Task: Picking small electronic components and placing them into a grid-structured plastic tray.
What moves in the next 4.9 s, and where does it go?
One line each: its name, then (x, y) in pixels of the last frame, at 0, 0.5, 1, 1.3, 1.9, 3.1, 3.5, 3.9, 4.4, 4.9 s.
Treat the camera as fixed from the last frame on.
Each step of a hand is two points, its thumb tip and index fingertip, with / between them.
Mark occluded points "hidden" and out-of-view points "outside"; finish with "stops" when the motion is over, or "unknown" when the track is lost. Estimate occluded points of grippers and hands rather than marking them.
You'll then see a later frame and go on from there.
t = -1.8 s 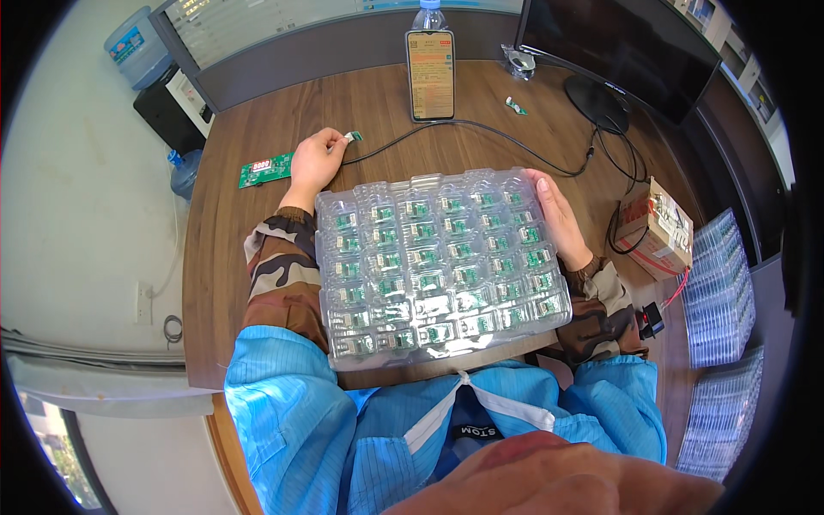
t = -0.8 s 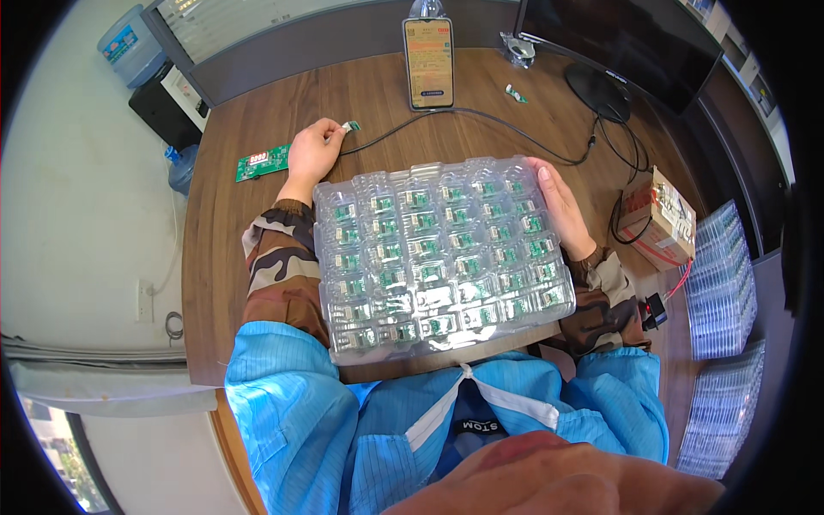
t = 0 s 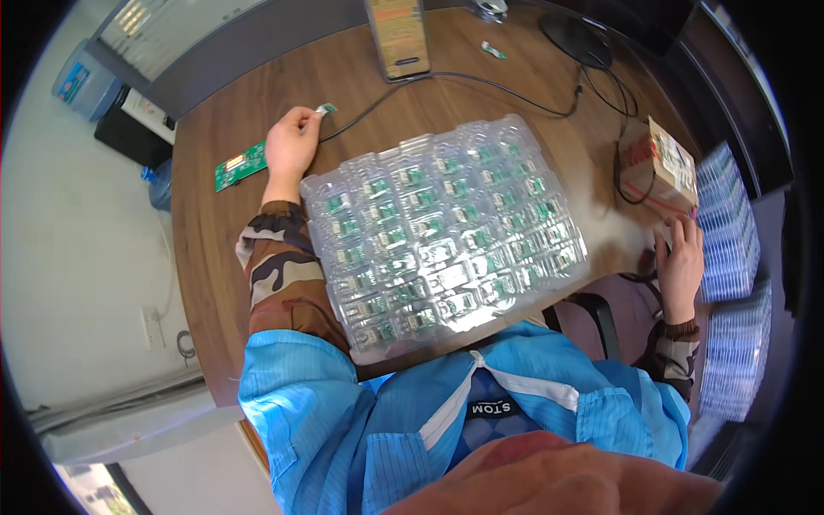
small green circuit module with white socket: (328, 108) (332, 109) (336, 104) (332, 105) (340, 105) (458, 116) stops
small green circuit module with white socket: (534, 185) (534, 185) (534, 185) (534, 185) (534, 185) (534, 185) (531, 179) (458, 121) (332, 94) (328, 99)
right hand: (656, 240)/(665, 219) (659, 256)/(664, 240) (667, 247)/(672, 231) (552, 126)/(549, 122) (325, 99)/(331, 105) (551, 178)/(547, 168) (547, 186)/(541, 173) (476, 125)/(463, 117) (345, 89)/(340, 92) (336, 96)/(336, 95)

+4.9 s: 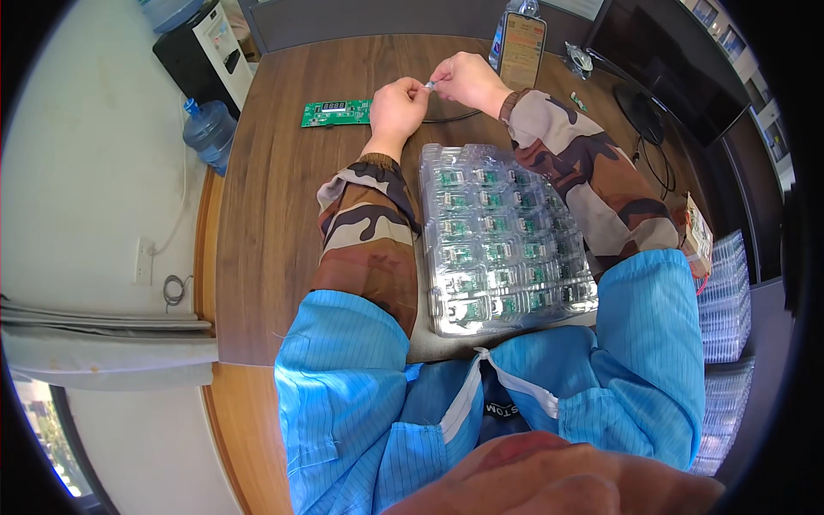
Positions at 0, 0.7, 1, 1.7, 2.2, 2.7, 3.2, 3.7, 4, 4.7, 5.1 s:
small green circuit module with white socket: (434, 85) (432, 86) (432, 85) (433, 88) (432, 91) (433, 91) (437, 94) stops
white test cable plug: (427, 86) (423, 89) (422, 88) (423, 90) (423, 92) (423, 93) (426, 95) stops
right hand: (441, 86)/(439, 85) (656, 229)/(655, 223) (670, 316)/(673, 304) (668, 306)/(668, 301) (669, 307)/(669, 301) (670, 309)/(671, 302) (669, 308)/(669, 302) (680, 267)/(683, 258) (586, 105)/(584, 87) (550, 84)/(551, 78) (551, 147)/(547, 140)

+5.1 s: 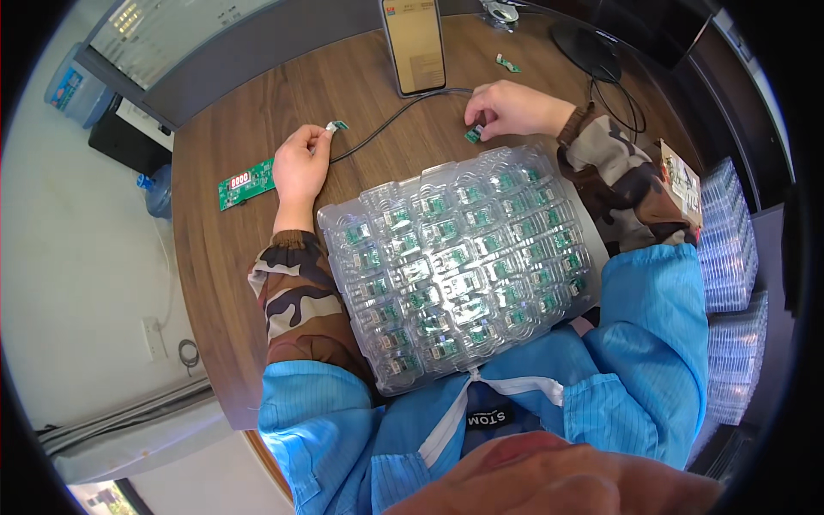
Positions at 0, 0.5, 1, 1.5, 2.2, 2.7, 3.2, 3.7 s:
small green circuit module with white socket: (474, 133) (526, 105) (714, 215) hidden hidden hidden hidden hidden
small green circuit module with white socket: (339, 125) (327, 124) (312, 128) (311, 128) (323, 126) (335, 119) (342, 120) (336, 115)
white test cable plug: (331, 129) (320, 129) (305, 131) (305, 132) (318, 131) (328, 124) stops
left hand: (324, 137)/(321, 142) (316, 134)/(313, 139) (302, 135)/(301, 140) (303, 134)/(302, 139) (317, 133)/(312, 138) (324, 131)/(319, 136) stops
right hand: (485, 132)/(478, 126) (522, 118)/(515, 106) (710, 226)/(711, 219) (747, 252)/(749, 251) (747, 255)/(748, 251) (753, 196)/(754, 176) (573, 132)/(558, 130) (558, 141)/(546, 140)

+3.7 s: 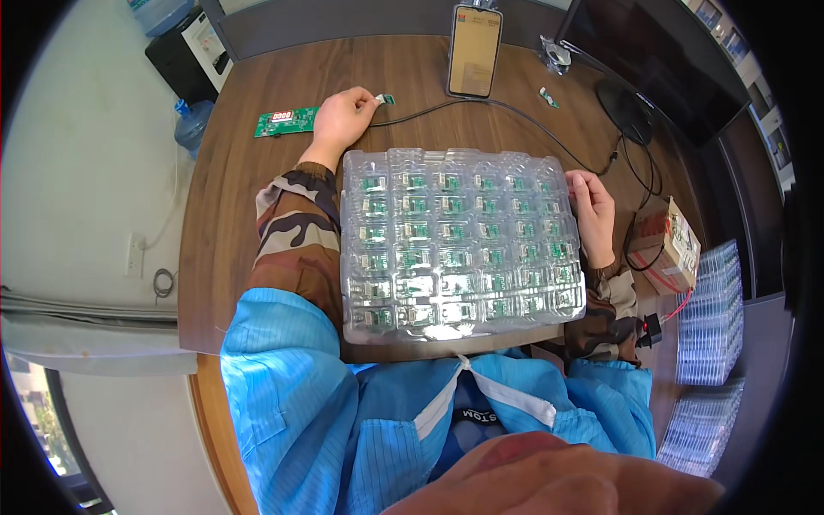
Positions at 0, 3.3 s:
right hand: (577, 182)/(566, 179) (571, 204)/(566, 188)

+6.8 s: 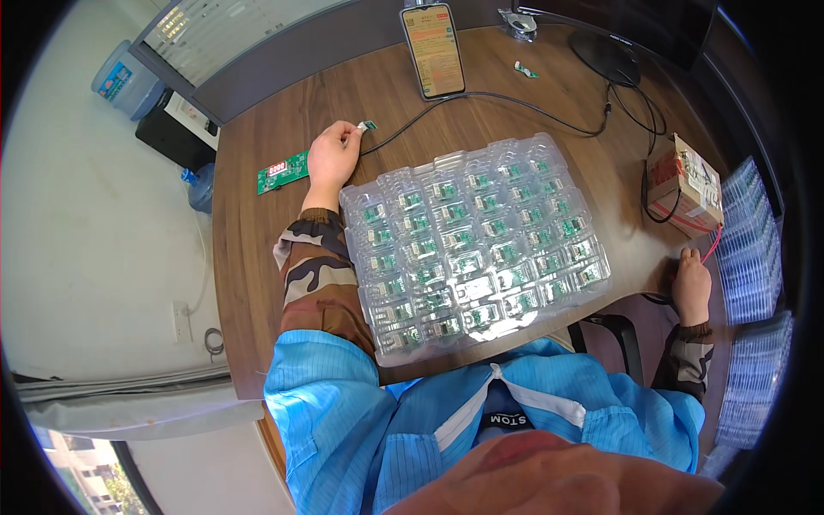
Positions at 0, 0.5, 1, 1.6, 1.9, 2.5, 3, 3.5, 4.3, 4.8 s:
small green circuit module with white socket: hidden hidden hidden (373, 122) (378, 114) (412, 102) (482, 121) stops
small green circuit module with white socket: (572, 227) (572, 227) (572, 227) (572, 227) (572, 227) (572, 227) (572, 227) (572, 227) (557, 185) (369, 89)

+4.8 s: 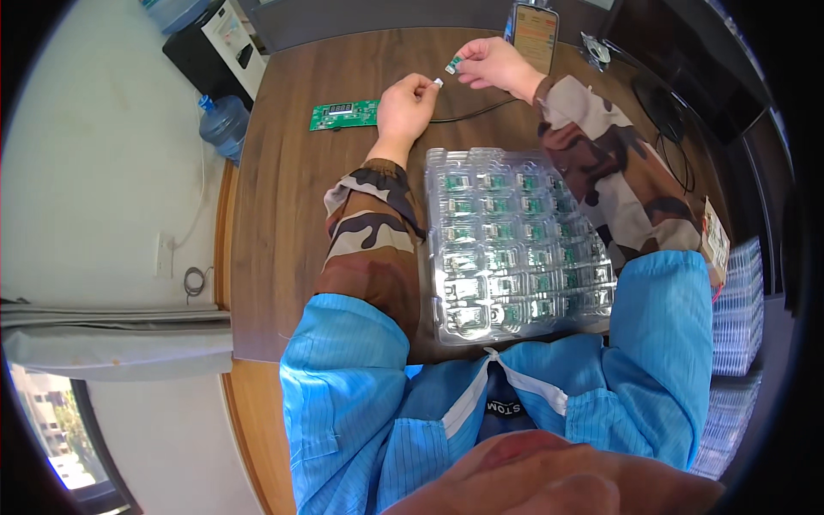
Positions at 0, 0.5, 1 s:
small green circuit module with white socket: (453, 64) (438, 80) (443, 83)
right hand: (462, 68)/(458, 70) (448, 81)/(444, 75) (554, 118)/(545, 106)

